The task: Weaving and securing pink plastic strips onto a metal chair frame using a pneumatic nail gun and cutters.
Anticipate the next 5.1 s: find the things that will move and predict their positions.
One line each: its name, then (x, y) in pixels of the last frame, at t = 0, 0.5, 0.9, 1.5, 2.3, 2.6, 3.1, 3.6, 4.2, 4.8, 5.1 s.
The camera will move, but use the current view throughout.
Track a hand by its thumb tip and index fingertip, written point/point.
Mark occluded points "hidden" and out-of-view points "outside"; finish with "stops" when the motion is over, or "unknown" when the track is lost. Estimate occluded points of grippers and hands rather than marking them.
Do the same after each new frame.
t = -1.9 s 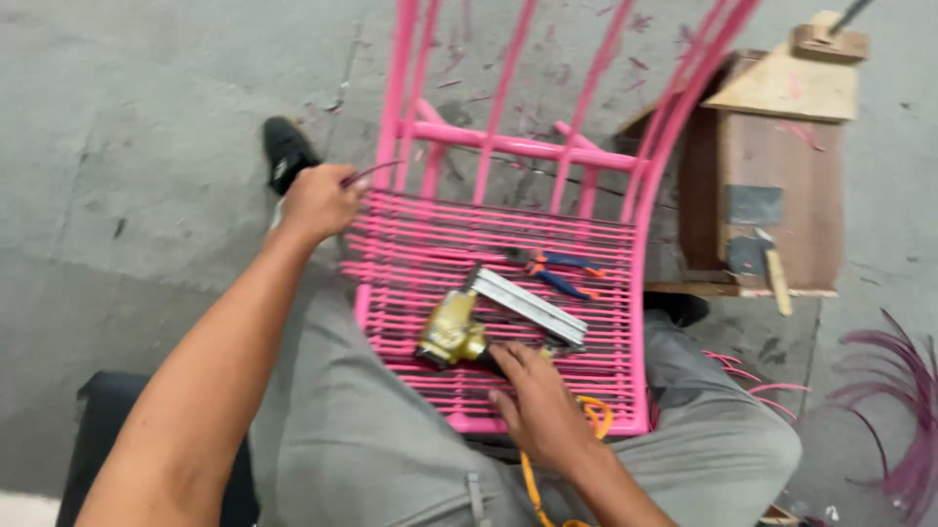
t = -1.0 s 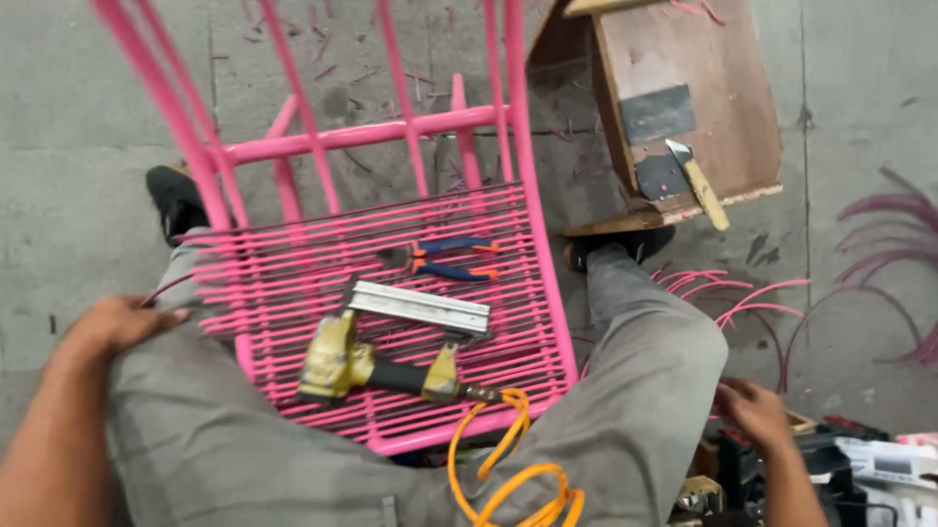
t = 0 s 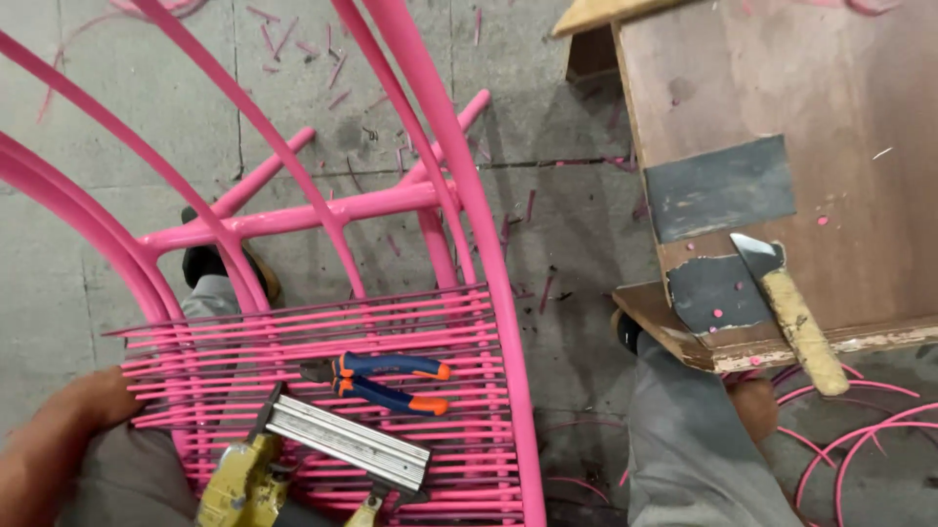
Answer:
wooden-handled knife: (791, 313) (791, 313) (791, 313) (791, 313) (791, 313) (791, 313) (791, 313) (817, 341) (763, 373) (728, 351) (722, 351)
pink plastic strip: hidden outside outside outside (302, 526) outside (290, 517) (380, 522) (475, 398) (485, 404) (492, 419)
dark purple plastic strip: (145, 368) (148, 367) (80, 498) hidden (461, 302) (470, 258) (476, 259) (638, 277) (679, 266) stops
left hand: (152, 388)/(154, 381) (151, 379)/(135, 380) outside unknown
right hand: (744, 375)/(752, 382) outside outside outside (596, 370)/(591, 345) (567, 326)/(568, 310) (544, 322)/(544, 306) (811, 362)/(846, 353) (766, 417)/(759, 331) (742, 378)/(728, 314) (737, 373)/(721, 312)

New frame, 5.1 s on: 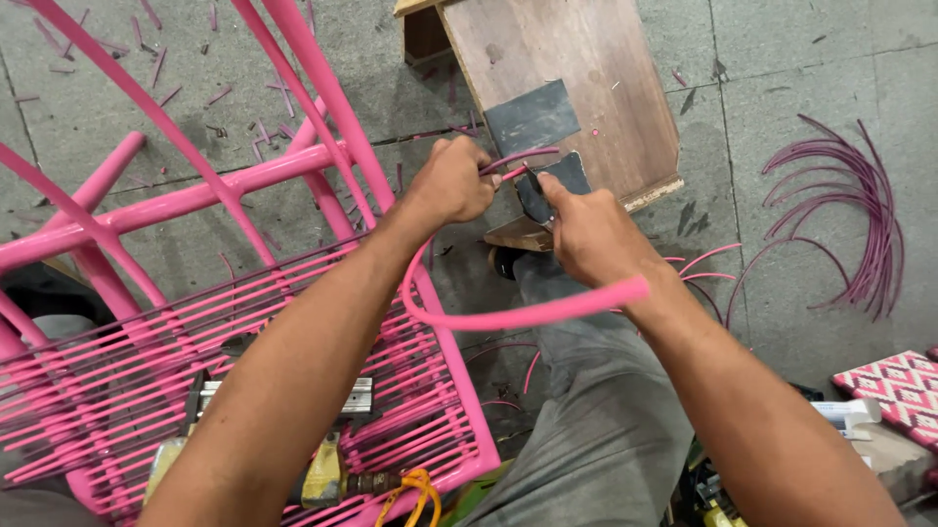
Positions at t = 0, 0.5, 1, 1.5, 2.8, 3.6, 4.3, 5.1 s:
wooden-handled knife: (538, 190) (538, 191) (553, 182) (544, 198) (555, 196) (537, 192) (596, 168) (592, 172)
pink plastic strip: (413, 310) (434, 307) (425, 262) (282, 402) (380, 351) (396, 325) (257, 397) (236, 432)
dark purple plastic strip: (516, 157) (522, 164) (492, 138) (372, 213) (515, 163) (517, 161) (456, 176) (373, 207)
left hand: (497, 179)/(490, 173) (499, 186)/(497, 175) (481, 164)/(475, 155) (357, 235)/(353, 229) (501, 187)/(489, 188) (497, 189)/(489, 185) (449, 204)/(441, 209) (356, 230)/(346, 230)
right hand: (560, 213)/(543, 176) (565, 222)/(548, 178) (558, 224)/(554, 164) (571, 220)/(550, 184) (579, 226)/(567, 184) (563, 230)/(548, 183) (601, 198)/(595, 152) (594, 205)/(597, 159)

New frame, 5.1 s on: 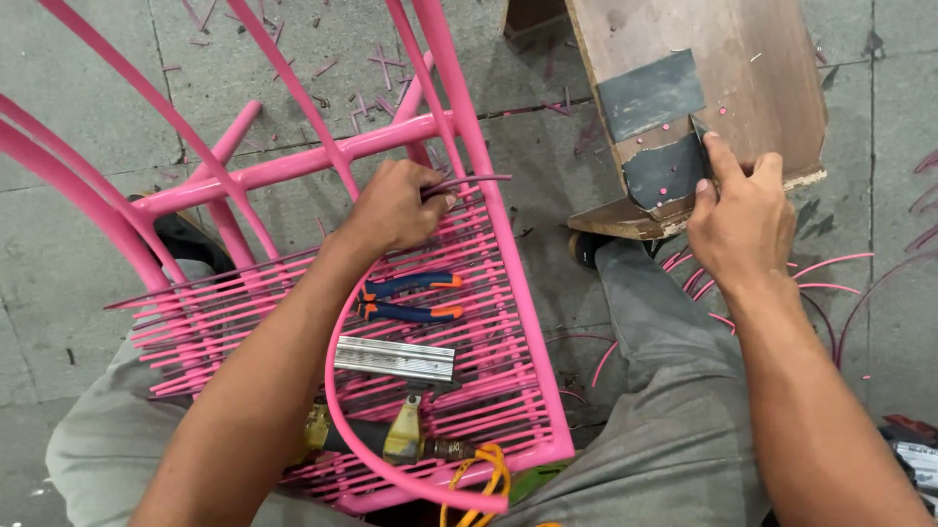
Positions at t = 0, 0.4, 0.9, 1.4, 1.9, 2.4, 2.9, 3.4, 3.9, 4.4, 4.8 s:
wooden-handled knife: (702, 151) (705, 152) (699, 152) (642, 184) (628, 181) (631, 182) (631, 180) (641, 184) (638, 188) (702, 127) (739, 140)
pink plastic strip: (331, 384) (331, 380) (325, 389) (490, 327) (466, 321) (457, 312) (474, 329) (500, 327) (499, 336) (300, 417) (326, 439)
dark purple plastic strip: (466, 180) (465, 190) (470, 191) (609, 134) (621, 143) (627, 143) (630, 139) (633, 141) (611, 142) (493, 190) (510, 238)
left hand: (449, 201)/(438, 202) (451, 207)/(443, 202) (451, 207)/(444, 196) (602, 160)/(587, 166) (605, 164)/(586, 169) (609, 164)/(596, 168) (609, 163)/(600, 164) (610, 163)/(602, 166) (598, 170)/(593, 170) (503, 231)/(508, 247) (504, 274)/(501, 283)
right hand: (701, 187)/(710, 137) (705, 188)/(714, 140) (700, 186)/(710, 136) (663, 204)/(678, 203) (649, 194)/(662, 193) (649, 194)/(661, 195) (647, 196)/(662, 195) (664, 210)/(663, 202) (665, 219)/(670, 211) (689, 145)/(699, 104) (569, 186)/(557, 154)

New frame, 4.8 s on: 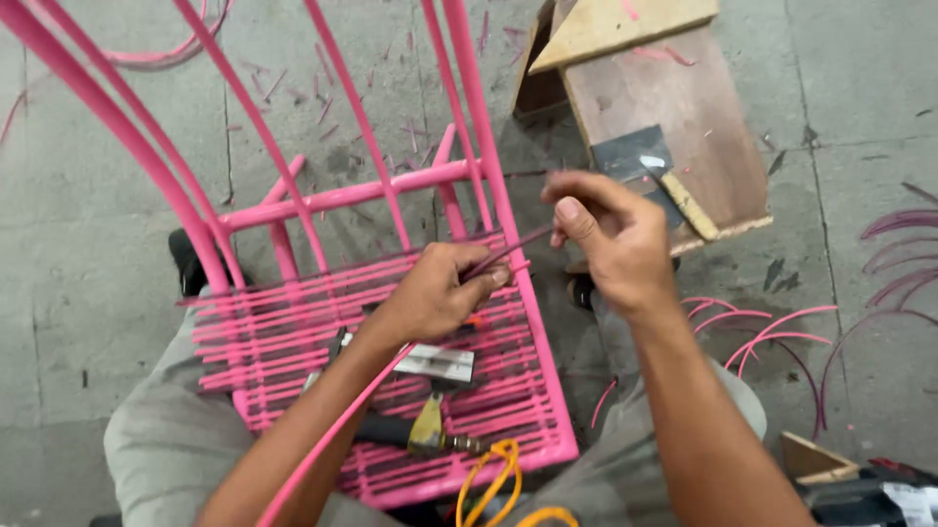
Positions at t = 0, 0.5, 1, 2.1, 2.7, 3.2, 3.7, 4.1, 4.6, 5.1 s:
yellow pneumatic nail gun: (396, 422) (396, 422) (396, 422) (396, 422) (396, 422) (396, 422) (437, 394) (536, 352) (534, 259) (533, 255)
pink plastic strip: (352, 410) (345, 416) (349, 417) (298, 374) (306, 319) (336, 277) (345, 250) (367, 242) (374, 257) (379, 253)
dark purple plastic strip: (510, 249) (723, 242) (395, 366) (336, 334) (366, 283) (379, 271) (390, 258) (404, 252) stops
orange coiled air hose: (495, 486) (495, 486) (495, 486) (495, 486) (495, 486) (495, 486) (538, 460) (644, 516) (570, 457) (572, 456)
left hand: (505, 276)/(501, 286) (456, 257)/(455, 270) (481, 286)/(473, 304) (481, 244)/(478, 241) (478, 228)/(468, 225) (480, 227)/(469, 221) (472, 224)/(469, 216) (473, 221)/(470, 216) (473, 218)/(472, 217) (479, 216)/(474, 213)
right hand: (557, 204)/(548, 183) (871, 169)/(865, 170) (491, 281)/(490, 269) (501, 240)/(498, 234) (526, 227)/(524, 222) (432, 391)/(432, 382) (415, 446)/(406, 412) (561, 423)/(540, 363) (513, 285)/(514, 270) (515, 282)/(512, 264)

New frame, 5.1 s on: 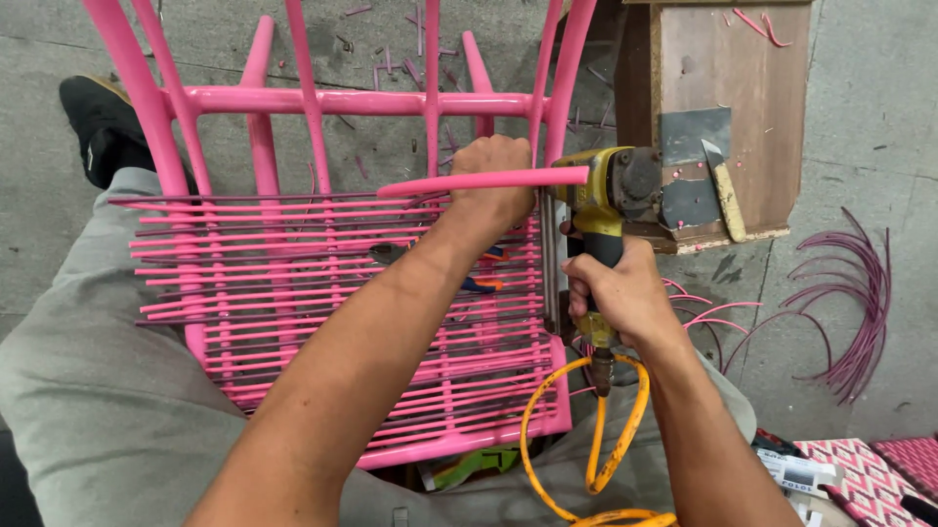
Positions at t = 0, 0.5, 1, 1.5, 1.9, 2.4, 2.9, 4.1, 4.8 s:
yellow pneumatic nail gun: (598, 237) (600, 235) (603, 234) (604, 231) (602, 231) (599, 230) (625, 257) (514, 454) (514, 454)
blue and orange cutting pliers: (469, 272) (469, 272) (469, 272) (469, 272) (469, 272) (469, 272) (469, 272) (477, 289) (681, 410)
pink plastic strip: (393, 189) (380, 183) (376, 183) (371, 183) (368, 174) (346, 147) (355, 143) (311, 356) outside
dark purple plastic strip: (428, 202) (426, 196) (426, 199) (426, 197) (427, 197) (419, 198) (423, 191) (506, 281) outside
orange coiled air hose: (589, 446) (595, 441) (596, 443) (599, 443) (596, 444) (590, 449) (587, 461) (598, 479) (598, 479)
left hand: (521, 174)/(514, 168) (514, 175)/(513, 166) (515, 178)/(515, 167) (513, 182)/(514, 169) (514, 178)/(516, 162) (514, 171)/(510, 162) (511, 174)/(511, 167) (491, 300)/(513, 305) outside
right hand: (568, 261)/(562, 239) (571, 260)/(563, 238) (573, 261)/(564, 236) (576, 259)/(565, 233) (573, 260)/(563, 238) (575, 255)/(566, 235) (593, 279)/(603, 286) (478, 330)/(480, 263) (646, 409)/(679, 349)

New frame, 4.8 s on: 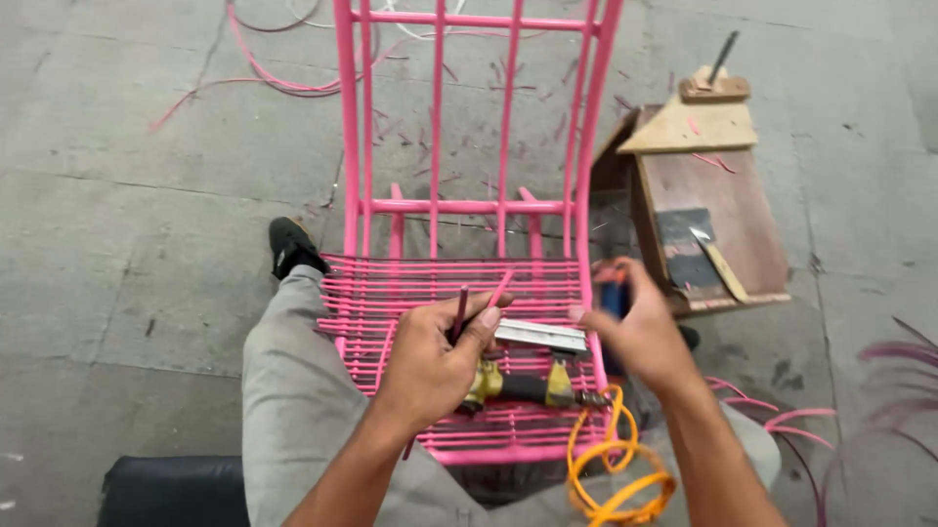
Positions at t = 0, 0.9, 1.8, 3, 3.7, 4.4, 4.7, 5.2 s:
blue and orange cutting pliers: (613, 305) (576, 418) hidden (490, 442) stops
pink plastic strip: (388, 344) (345, 503) (461, 452) (344, 399) (356, 475) (508, 364) (490, 354) (328, 449)
dark purple plastic strip: (460, 313) (469, 427) hidden (447, 461) (493, 474) (635, 372) (590, 343) (530, 304)
left hand: (496, 315)/(509, 302) (511, 432)/(513, 429) (463, 455)/(489, 430) (464, 460)/(489, 443) (511, 478)/(537, 460) (494, 397)/(520, 366) (485, 363)/(507, 362) (531, 319)/(528, 304)
right hand: (588, 302)/(605, 270) (613, 446)/(608, 373) (674, 486)/(673, 468) (516, 426)/(497, 409) (528, 458)/(551, 445) (827, 394)/(792, 401) (718, 388)/(699, 384) (548, 299)/(539, 297)

